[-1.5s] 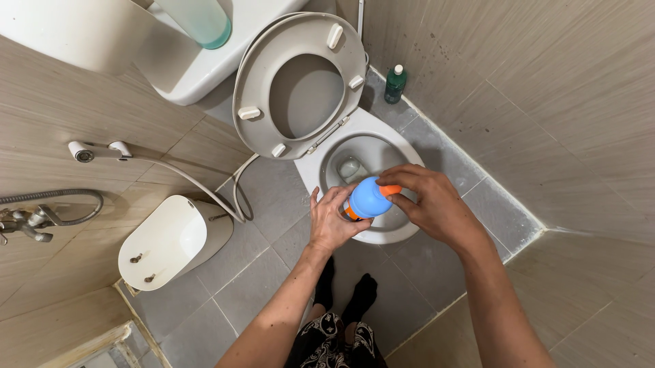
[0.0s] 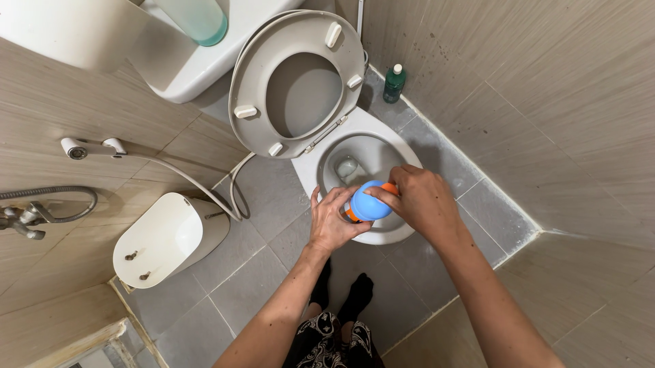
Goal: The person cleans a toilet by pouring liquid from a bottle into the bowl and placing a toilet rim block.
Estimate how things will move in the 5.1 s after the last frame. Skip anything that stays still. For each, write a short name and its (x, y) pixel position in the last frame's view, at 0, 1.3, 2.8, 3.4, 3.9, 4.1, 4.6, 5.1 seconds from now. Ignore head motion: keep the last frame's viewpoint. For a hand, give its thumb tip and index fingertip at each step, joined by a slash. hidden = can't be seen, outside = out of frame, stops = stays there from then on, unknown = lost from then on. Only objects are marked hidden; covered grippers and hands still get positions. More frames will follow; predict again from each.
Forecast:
left hand: (368, 227)/(361, 191) (374, 226)/(363, 188) (372, 235)/(365, 196) (376, 229)/(361, 196) (380, 229)/(363, 190) (382, 225)/(363, 189) stops
right hand: (369, 194)/(395, 189) (383, 207)/(385, 183) (356, 211)/(377, 182) (366, 183)/(385, 192) (362, 188)/(382, 197) (367, 181)/(384, 189) (355, 189)/(379, 190) (364, 185)/(379, 188)

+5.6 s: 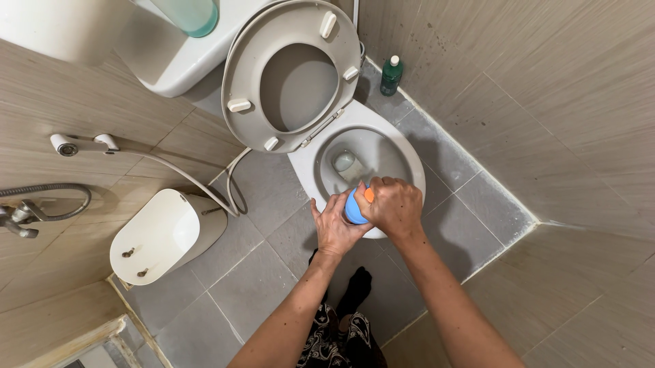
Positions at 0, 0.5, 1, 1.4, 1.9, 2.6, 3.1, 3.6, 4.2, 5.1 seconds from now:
blue bottle with orange cap: (355, 206) (360, 191) (367, 154) (375, 130) (399, 108) (432, 67) (439, 53) (437, 58) (436, 60) (431, 53)
left hand: (378, 221)/(353, 191) (379, 204)/(358, 176) (385, 159)/(365, 128) (387, 155)/(362, 92) (376, 117)/(356, 66) (425, 34)/(415, 6) (438, 3)/outside (434, 9)/outside (442, 18)/(434, 5) (437, 16)/(428, 4)
right hand: (361, 185)/(377, 194) (359, 185)/(379, 176) (366, 141)/(391, 137) (365, 99)/(389, 98) (397, 72)/(419, 75) (452, 19)/(471, 18) (457, 13)/(470, 6) (446, 25)/(458, 19) (438, 31)/(448, 24) (435, 29)/(443, 20)

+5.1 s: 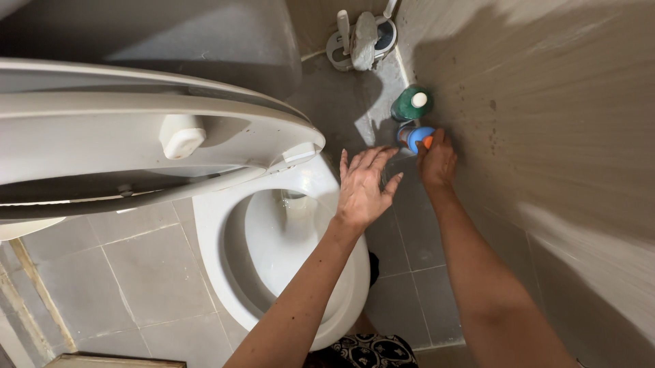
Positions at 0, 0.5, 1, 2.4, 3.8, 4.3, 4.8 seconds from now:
blue bottle with orange cap: (417, 140) (418, 133) (436, 156) stops
right hand: (417, 144)/(433, 137) (419, 138)/(434, 130) (419, 149)/(450, 130) unknown

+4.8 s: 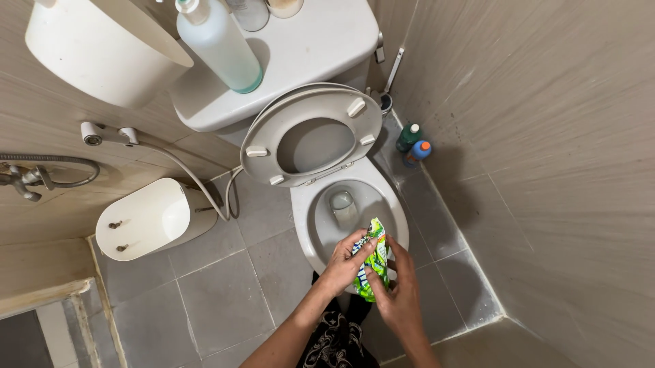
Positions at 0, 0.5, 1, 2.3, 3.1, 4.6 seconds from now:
green plastic packet: (370, 261) (364, 292) (375, 311) (366, 327) (359, 335) (383, 324)
left hand: (375, 243)/(381, 239) (380, 277)/(381, 267) (395, 294)/(391, 287) (379, 289)/(371, 292) (373, 308)/(363, 309) (379, 315)/(375, 310)
right hand: (367, 271)/(389, 237) (381, 312)/(399, 261) (377, 324)/(395, 284) (398, 309)/(387, 294) (369, 293)/(366, 297) (379, 292)/(376, 303)

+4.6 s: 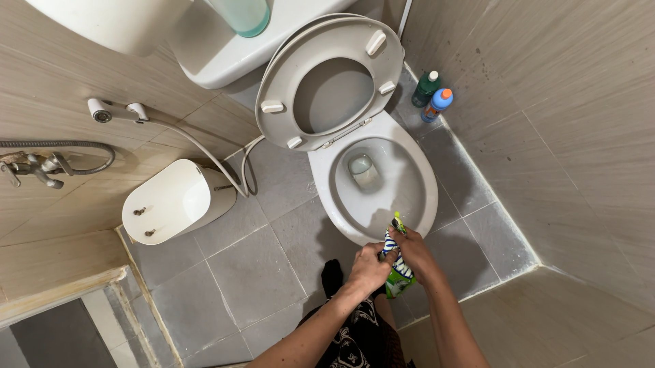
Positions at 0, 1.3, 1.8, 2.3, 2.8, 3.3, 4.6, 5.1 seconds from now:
green plastic packet: (397, 261) (388, 247) (388, 244) (410, 254) (422, 258) (421, 259) (404, 260) (397, 260)
left hand: (394, 252)/(388, 247) (377, 241)/(380, 239) (374, 236)/(379, 236) (394, 240)/(399, 243) (410, 241)/(407, 241) (412, 239)/(410, 243) (390, 247)/(390, 247) (381, 246)/(383, 246)
right hand: (391, 229)/(388, 241) (367, 227)/(376, 228) (365, 225)/(376, 227) (383, 224)/(396, 237) (402, 224)/(405, 237) (404, 225)/(404, 233) (381, 235)/(389, 235) (377, 229)/(385, 234)

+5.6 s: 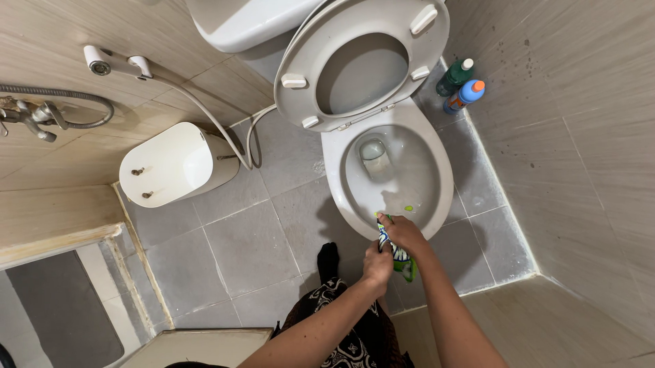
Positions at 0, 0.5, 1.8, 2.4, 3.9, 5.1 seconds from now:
green plastic packet: (398, 252) (397, 251) (422, 254) (430, 234) (389, 145) (488, 89)
left hand: (386, 244)/(387, 242) (385, 241)/(382, 236) (414, 236)/(407, 234) (426, 216)/(420, 216) (385, 149)/(386, 128) (492, 88)/(477, 81)
right hand: (378, 213)/(388, 230) (378, 216)/(388, 229) (411, 221)/(413, 232) (430, 200)/(426, 209) (382, 153)/(395, 141) (487, 98)/(493, 73)

